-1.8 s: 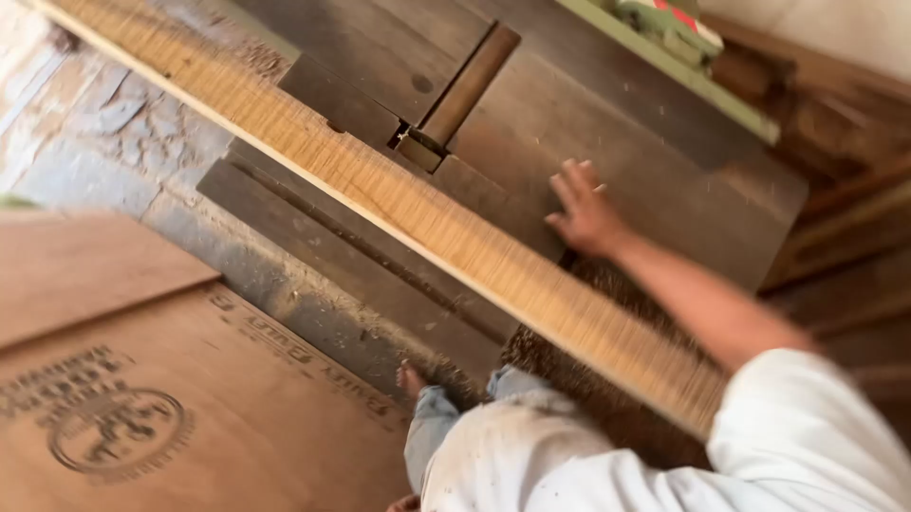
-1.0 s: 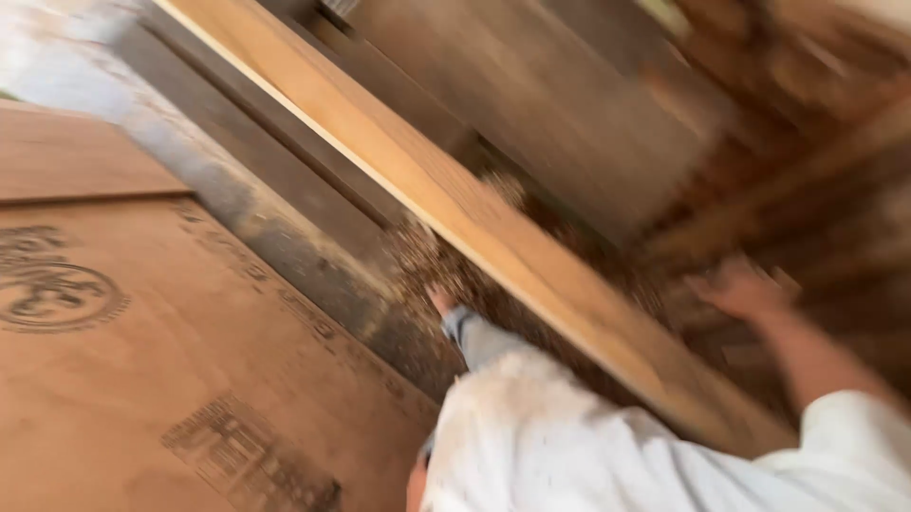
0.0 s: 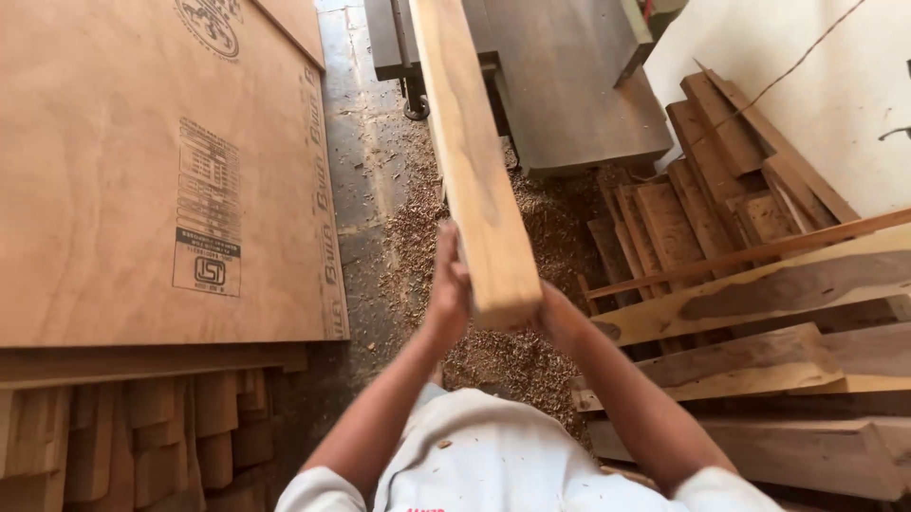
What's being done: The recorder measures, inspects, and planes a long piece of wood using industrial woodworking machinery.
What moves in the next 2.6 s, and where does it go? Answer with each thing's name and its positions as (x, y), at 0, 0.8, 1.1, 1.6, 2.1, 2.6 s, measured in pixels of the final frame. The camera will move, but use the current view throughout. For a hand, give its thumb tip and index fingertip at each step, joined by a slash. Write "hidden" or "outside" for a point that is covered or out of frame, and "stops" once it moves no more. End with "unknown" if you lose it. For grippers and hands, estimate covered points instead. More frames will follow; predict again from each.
long light wooden beam: (467, 142) (478, 133) (461, 141) (404, 122) (458, 137) (518, 166)
left hand: (461, 259)/(457, 213) (422, 192)/(416, 125) (407, 225)/(413, 175) (407, 271)/(432, 269) (451, 285)/(500, 293) (528, 287)/(552, 296)
right hand: (525, 275)/(498, 283) (544, 217)/(491, 221) (516, 266)/(479, 257) (429, 317)/(420, 301) (471, 348)/(514, 287) (588, 329)/(618, 269)

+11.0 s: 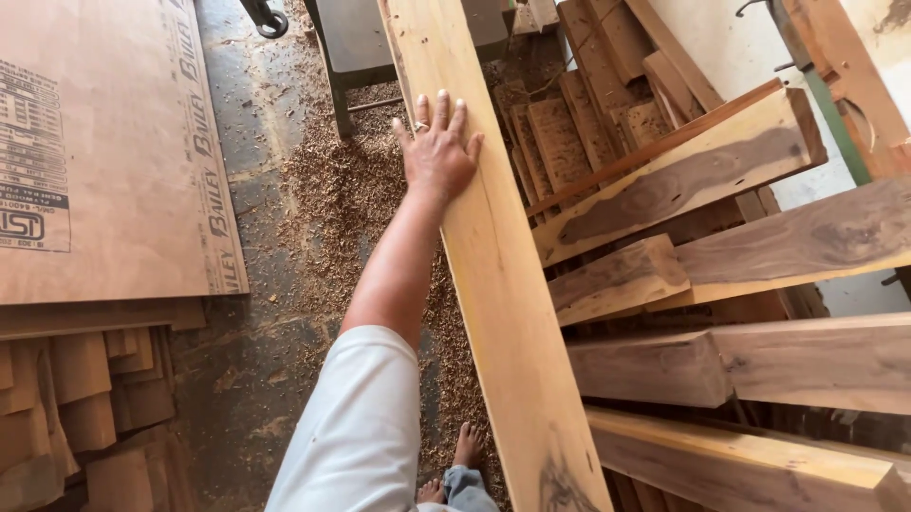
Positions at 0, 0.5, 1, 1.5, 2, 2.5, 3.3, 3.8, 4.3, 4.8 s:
long light wooden beam: (487, 256) (478, 179) (509, 281) (501, 213) (488, 148) (469, 66) outside outside outside outside
left hand: (478, 132)/(458, 98) (537, 246)/(496, 199) (534, 215)/(491, 169) (514, 138)/(472, 93) (495, 69)/(457, 29) outside outside outside outside outside

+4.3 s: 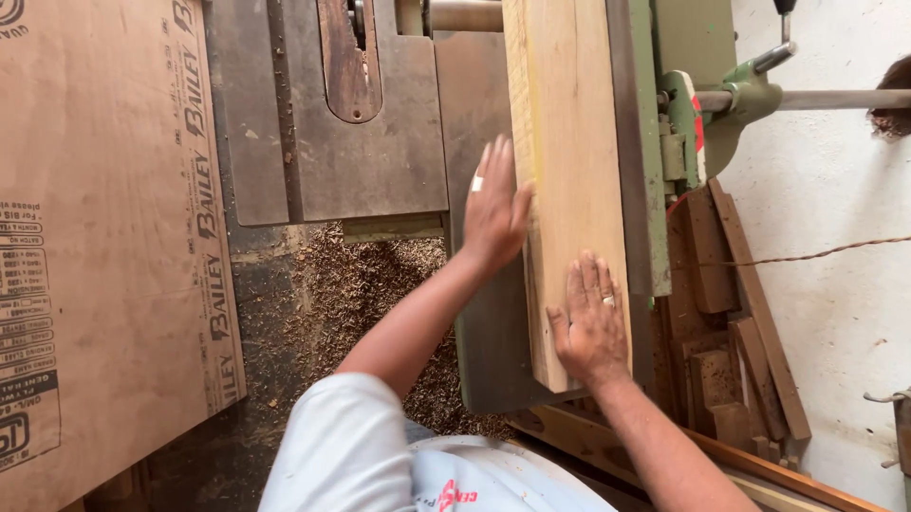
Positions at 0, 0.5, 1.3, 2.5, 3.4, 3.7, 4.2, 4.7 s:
long light wooden beam: (569, 192) (565, 146) (546, 67) (515, 11) outside outside outside (373, 26)
left hand: (532, 191)/(512, 150) (428, 281)/(444, 287) (242, 97)/(240, 118) (282, 62)/outside (280, 96)/(211, 54) (290, 86)/(221, 47) (284, 69)/(226, 46) (354, 213)/(319, 191)
right hand: (553, 306)/(578, 260) (542, 237)/(568, 195) (519, 110)/(544, 72) outside outside outside outside (374, 246)/(402, 207)

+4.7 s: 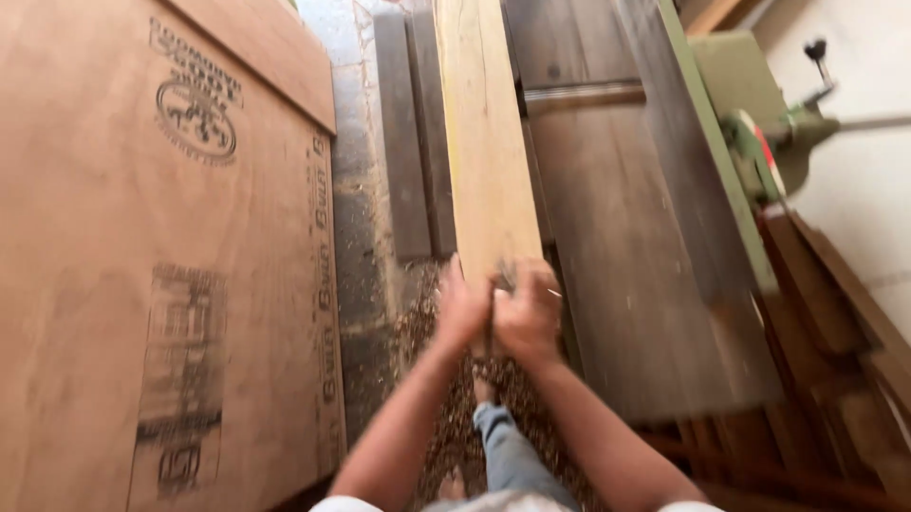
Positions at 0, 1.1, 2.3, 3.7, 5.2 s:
long light wooden beam: (487, 149) outside outside stops
left hand: (484, 270)/(452, 258) outside outside outside outside
right hand: (502, 293)/(526, 260) outside outside outside outside

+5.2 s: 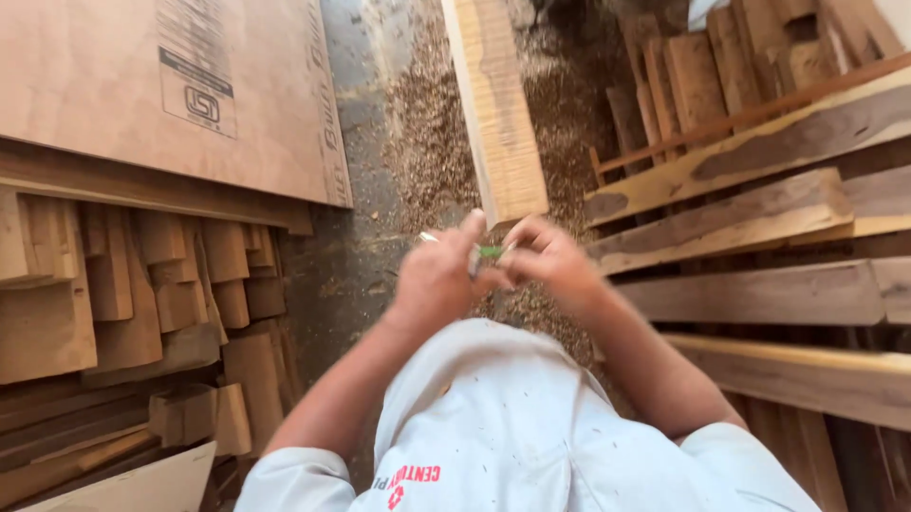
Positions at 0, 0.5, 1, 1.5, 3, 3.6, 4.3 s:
green tape measure: (484, 253) (427, 136) (431, 132) (397, 8) outside outside outside
left hand: (506, 280)/(475, 213) (331, 153)/(326, 152) (331, 144)/(327, 146) (297, 32)/(297, 35) outside outside outside
right hand: (510, 251)/(511, 248) (537, 110)/(547, 125) (548, 113)/(558, 128) (510, 105)/(540, 77) outside outside outside

